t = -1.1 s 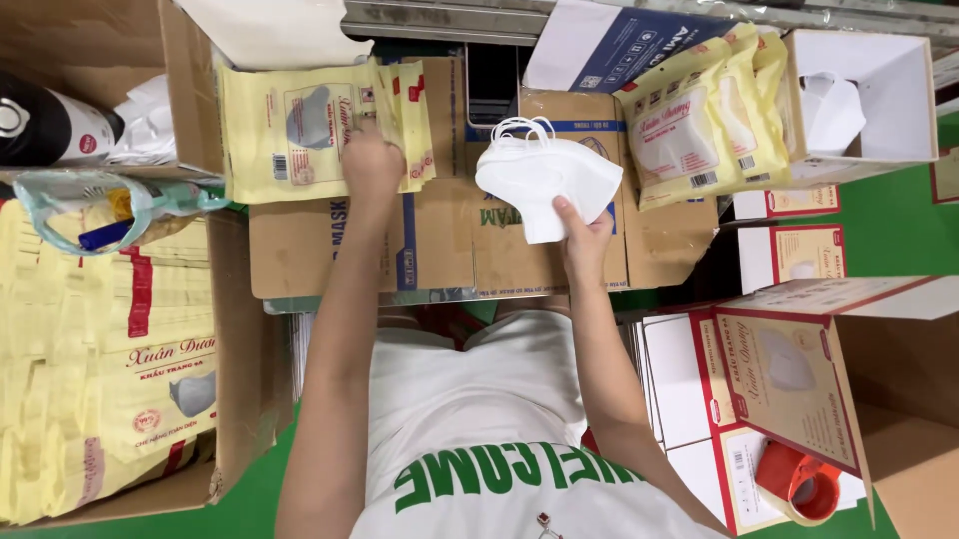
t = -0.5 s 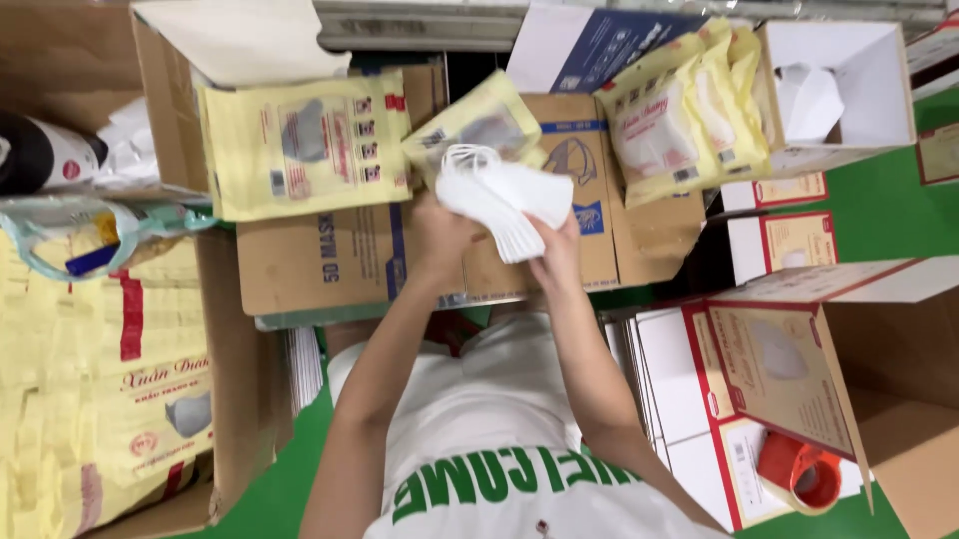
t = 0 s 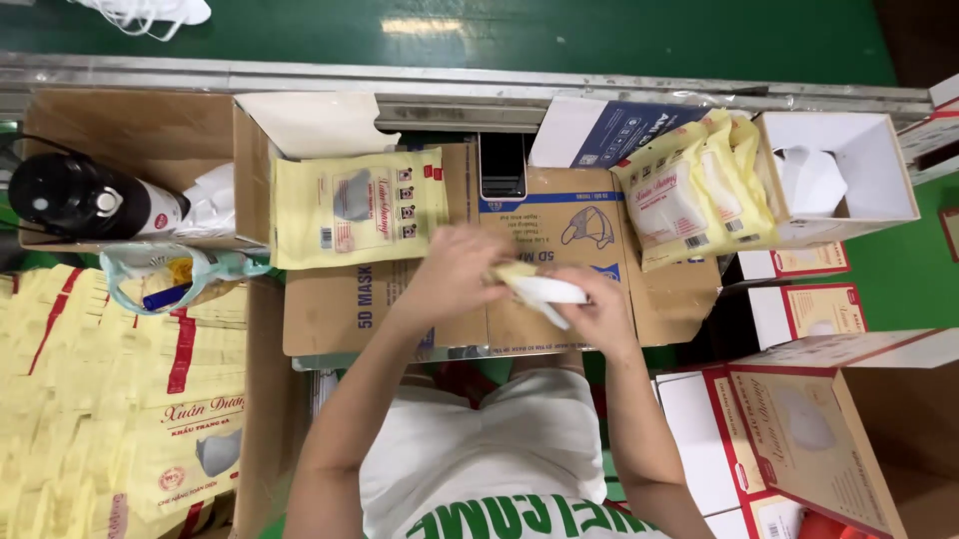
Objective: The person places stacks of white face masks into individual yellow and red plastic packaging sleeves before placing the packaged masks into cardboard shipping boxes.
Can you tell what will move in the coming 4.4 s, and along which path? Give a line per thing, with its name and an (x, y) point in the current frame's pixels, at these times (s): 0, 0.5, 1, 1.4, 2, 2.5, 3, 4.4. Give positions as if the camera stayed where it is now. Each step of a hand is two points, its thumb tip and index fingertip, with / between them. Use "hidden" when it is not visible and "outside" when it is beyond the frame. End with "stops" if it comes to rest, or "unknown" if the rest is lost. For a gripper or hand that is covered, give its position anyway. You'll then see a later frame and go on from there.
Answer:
yellow and red plastic sleeve: (512, 275) (472, 301) (480, 295) (481, 304) (648, 168) (658, 170) stops
stack of white face masks: (147, 13) (147, 13) (147, 13) (147, 13) (147, 13) outside (575, 136) (550, 239)
left hand: (514, 288)/(505, 253) (515, 283)/(506, 269) (486, 251)/(491, 254) (506, 274)/(507, 267) (482, 274)/(487, 266) outside (544, 191)/(551, 130) (489, 255)/(487, 241)
right hand: (556, 294)/(554, 267) (531, 308)/(522, 282) (548, 294)/(548, 268) (531, 293)/(532, 288) (652, 185)/(664, 141) (532, 263)/(532, 249) (542, 225)/(576, 186) (551, 259)/(558, 240)

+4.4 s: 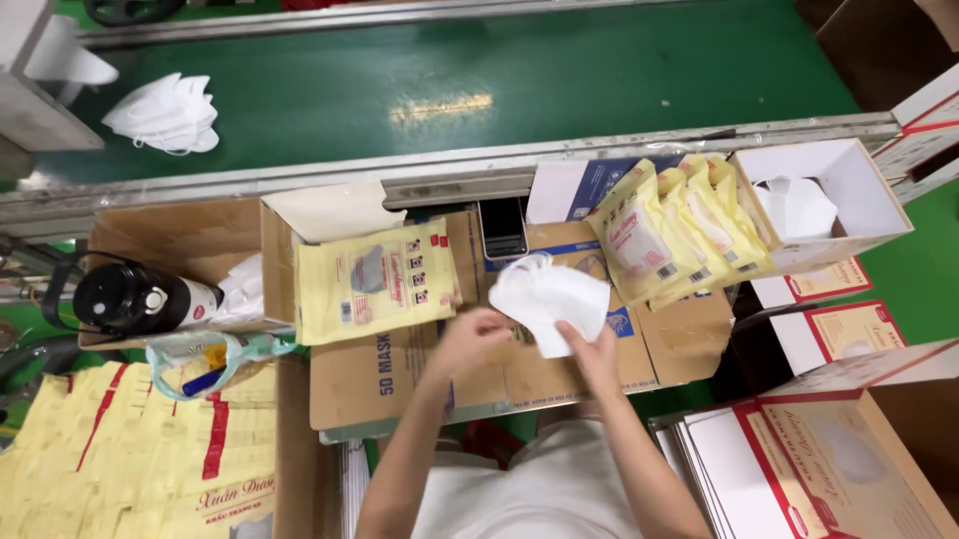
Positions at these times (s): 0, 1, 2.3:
yellow and red plastic sleeve: (375, 280) (447, 273) (503, 378)
left hand: (502, 325)/(500, 312) (499, 313)/(497, 296) (540, 366)/(517, 353)
right hand: (560, 324)/(565, 305) (556, 324)/(561, 309) (553, 383)/(542, 365)

